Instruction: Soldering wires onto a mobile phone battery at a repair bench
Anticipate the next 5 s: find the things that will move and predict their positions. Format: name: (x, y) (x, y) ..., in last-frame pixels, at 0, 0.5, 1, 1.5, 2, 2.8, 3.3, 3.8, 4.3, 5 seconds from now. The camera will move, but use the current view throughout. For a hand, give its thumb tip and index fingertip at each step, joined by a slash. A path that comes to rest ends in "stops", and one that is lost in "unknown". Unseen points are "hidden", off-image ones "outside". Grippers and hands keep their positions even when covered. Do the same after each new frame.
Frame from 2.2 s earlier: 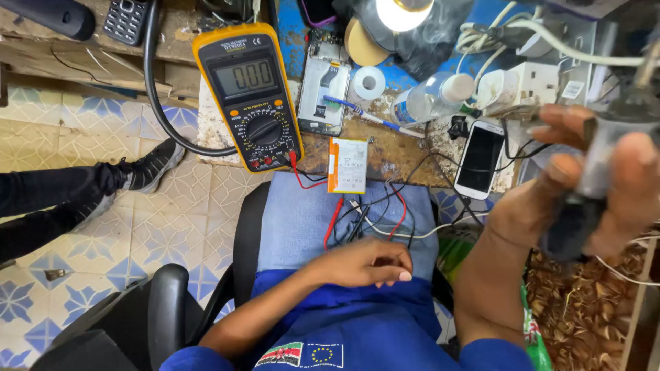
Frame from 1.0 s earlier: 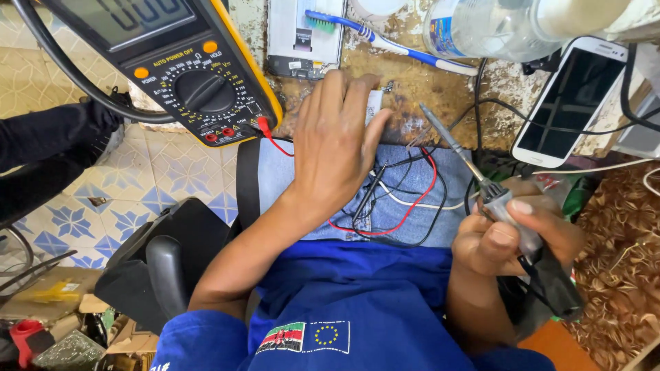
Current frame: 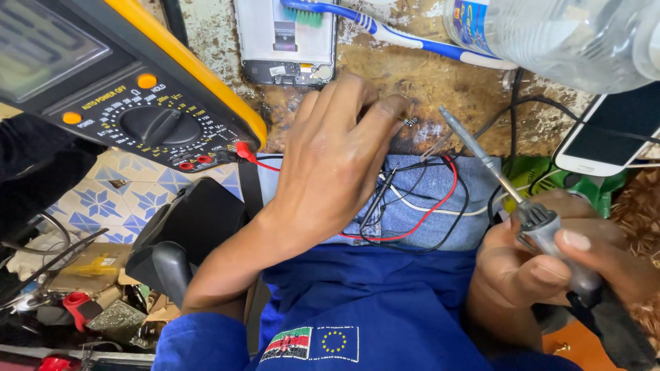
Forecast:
grey and black soldering iron: (536, 220) (535, 217) (538, 219) (532, 218) (526, 214) (443, 203) (412, 182) (417, 172) (415, 169) (410, 166)
white and orange phone battery: hidden hidden hidden hidden hidden (373, 129) (351, 145) (339, 130) (334, 126) (332, 127)
left hand: (394, 121)/(400, 103) (394, 124)/(399, 117) (402, 129)/(412, 115) (399, 124)/(401, 123) (394, 124)/(388, 133) (369, 114)/(369, 110) (358, 112)/(358, 107) (349, 107)/(350, 101) (342, 100)/(345, 96) (343, 97)/(343, 92)
right hand: (559, 263)/(557, 245) (560, 259)/(555, 242) (565, 264)/(572, 241) (560, 260)/(563, 240) (539, 261)/(561, 242) (431, 235)/(425, 228) (389, 201)/(390, 203) (374, 191)/(391, 190) (374, 190)/(388, 186) (373, 185)/(385, 182)

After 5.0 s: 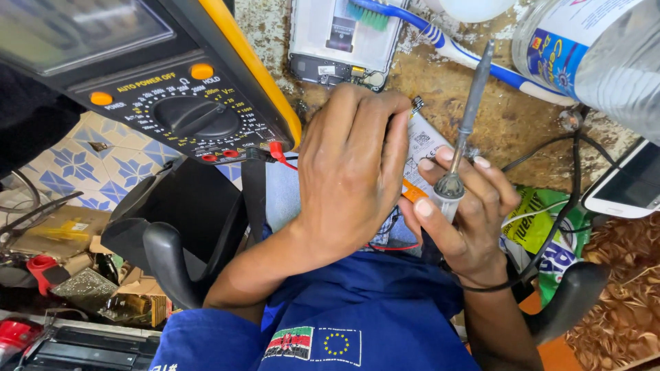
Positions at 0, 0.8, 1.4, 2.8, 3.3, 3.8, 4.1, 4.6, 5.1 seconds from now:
grey and black soldering iron: (449, 189) (464, 213) (520, 240) (548, 195) (537, 188) (536, 184) (534, 184) (533, 183) (537, 187)
right hand: (402, 200)/(423, 203) (435, 226)/(436, 233) (509, 287)/(551, 269) (604, 233)/(603, 205) (599, 229)/(599, 200) (596, 226)/(600, 198) (592, 227)/(597, 197) (591, 222)/(596, 192) (590, 229)/(600, 204)

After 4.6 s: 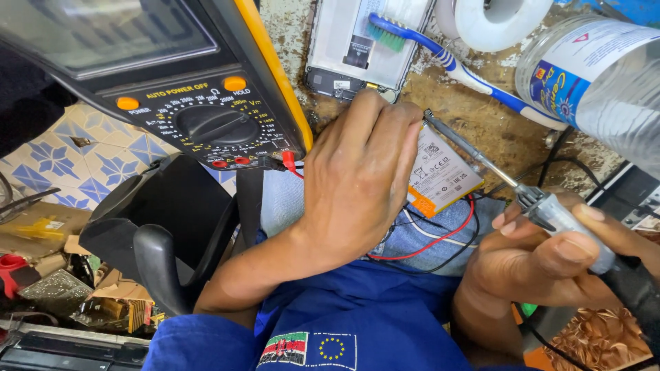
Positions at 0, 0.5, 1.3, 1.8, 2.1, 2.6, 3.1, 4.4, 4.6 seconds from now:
right hand: (588, 238)/(588, 210) (587, 245)/(592, 221) (594, 241)/(592, 216) (589, 237)/(589, 214) (587, 238)/(595, 216) (583, 240)/(588, 218) (588, 246)/(592, 222) (589, 250)/(577, 216) (599, 251)/(600, 222)

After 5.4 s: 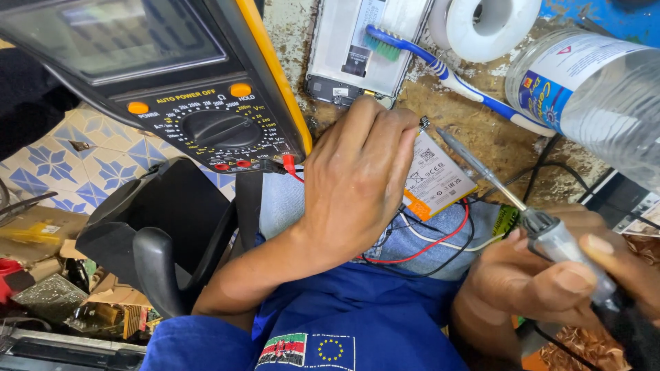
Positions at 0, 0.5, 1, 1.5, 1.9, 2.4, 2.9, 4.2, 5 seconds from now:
grey and black soldering iron: (540, 225) (474, 234) (464, 231) (463, 231) (463, 230) (463, 230) (463, 230) (470, 235) (459, 209)
right hand: (585, 272)/(583, 254) (469, 266)/(472, 265) (458, 261)/(456, 260) (456, 260)/(456, 258) (454, 262)/(455, 258) (455, 261)/(456, 258) (455, 259)/(456, 258) (459, 264)/(464, 265) (407, 215)/(429, 222)

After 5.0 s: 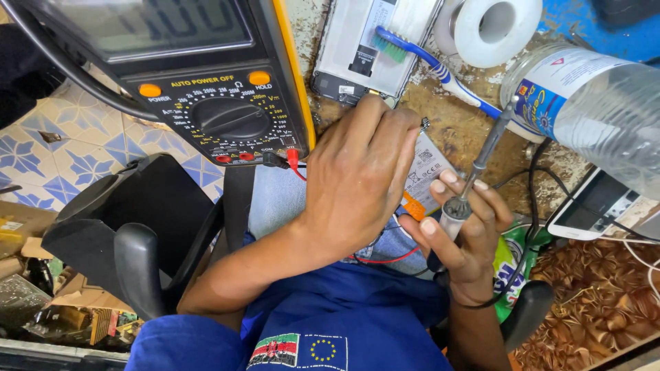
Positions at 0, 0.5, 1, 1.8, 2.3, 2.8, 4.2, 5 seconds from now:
grey and black soldering iron: (456, 211) (450, 204) (447, 204) (455, 215) (461, 240) (454, 233) (451, 230) (450, 228)
right hand: (404, 217)/(428, 223) (407, 216)/(423, 222) (407, 215)/(421, 221) (407, 239)/(431, 235) (445, 274)/(451, 266) (445, 266)/(443, 259) (441, 267)/(438, 255) (440, 265)/(439, 255)

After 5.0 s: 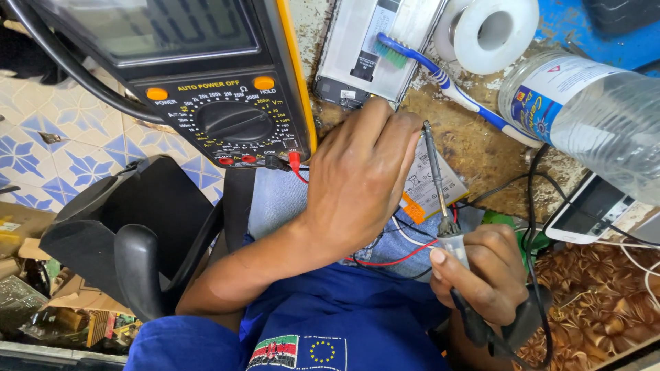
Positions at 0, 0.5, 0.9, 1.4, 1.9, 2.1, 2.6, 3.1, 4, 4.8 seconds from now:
grey and black soldering iron: (450, 231) (455, 237) (456, 234) (449, 215) (443, 208) (441, 208) (442, 207) (451, 222) (470, 235) (469, 234)
left hand: (419, 131)/(414, 129) (418, 133)/(413, 128) (418, 132)/(415, 129) (418, 131)/(413, 129) (417, 132)/(415, 130) (413, 135)/(415, 129) (409, 134)/(414, 131) (413, 133)/(412, 130) (409, 136)/(413, 129) (405, 138)/(412, 129)
right hand: (440, 267)/(439, 257) (445, 270)/(445, 264) (438, 265)/(437, 262) (403, 219)/(423, 233) (408, 213)/(418, 226) (408, 213)/(417, 228) (411, 213)/(419, 228) (421, 236)/(432, 228) (464, 276)/(472, 266) (463, 276)/(469, 267)

